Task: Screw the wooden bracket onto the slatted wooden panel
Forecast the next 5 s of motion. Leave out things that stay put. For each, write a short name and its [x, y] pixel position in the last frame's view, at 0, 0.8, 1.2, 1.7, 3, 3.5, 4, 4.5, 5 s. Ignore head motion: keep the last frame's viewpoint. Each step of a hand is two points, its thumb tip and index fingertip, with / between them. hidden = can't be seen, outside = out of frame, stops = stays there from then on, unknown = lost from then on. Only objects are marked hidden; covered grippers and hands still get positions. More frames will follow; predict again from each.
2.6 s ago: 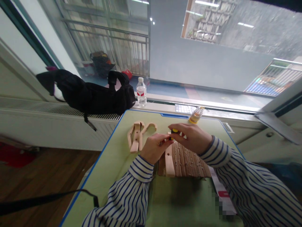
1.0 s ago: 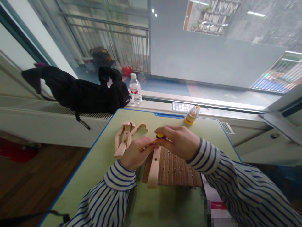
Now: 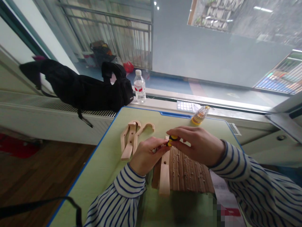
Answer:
left hand: [168, 148]/[170, 142] [168, 148]/[171, 143] [164, 160]/[160, 163] [164, 164]/[159, 167] [166, 165]/[166, 176] [166, 166]/[169, 171] [166, 166]/[170, 170] [166, 166]/[167, 173] [165, 165]/[167, 168]
right hand: [174, 144]/[167, 136] [171, 143]/[168, 135] [170, 143]/[167, 136] [168, 140]/[165, 135] [167, 140]/[165, 134] stops

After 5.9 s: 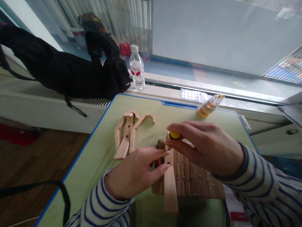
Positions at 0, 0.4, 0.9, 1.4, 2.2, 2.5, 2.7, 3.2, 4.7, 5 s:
yellow and black screwdriver: [174, 136] [174, 136] [174, 136] [173, 139] [174, 143] stops
light wooden hook bracket: [169, 171] [169, 171] [169, 172] [170, 179] [167, 180] [169, 179] stops
left hand: [168, 164]/[171, 155] [171, 168]/[175, 164] [171, 167]/[176, 162] [165, 150]/[165, 142] [171, 172]/[161, 167] [173, 173]/[165, 171] [172, 172]/[165, 170] [170, 158]/[162, 163] [171, 160]/[166, 162] [171, 159]/[168, 161]
right hand: [170, 143]/[169, 133] [171, 143]/[169, 134] [171, 144]/[169, 134] [169, 149]/[169, 136] [169, 153]/[169, 141] stops

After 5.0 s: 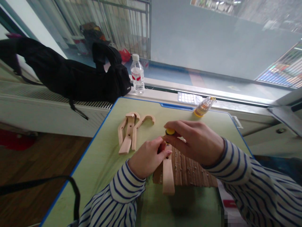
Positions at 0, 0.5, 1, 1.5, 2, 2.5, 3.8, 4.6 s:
yellow and black screwdriver: [170, 132] [170, 132] [170, 132] [170, 133] [171, 132] [175, 133] stops
left hand: [169, 150]/[167, 153] [169, 151]/[165, 153] [169, 152]/[165, 154] [169, 152]/[164, 155] [169, 143]/[166, 135] [172, 143]/[171, 145] [174, 145]/[174, 138] [173, 144]/[174, 137]
right hand: [167, 139]/[166, 132] [167, 139]/[167, 132] [166, 138]/[166, 131] [166, 138]/[166, 131] [167, 139]/[167, 132] [171, 140]/[170, 133] [177, 138]/[172, 136] [174, 138]/[171, 132]

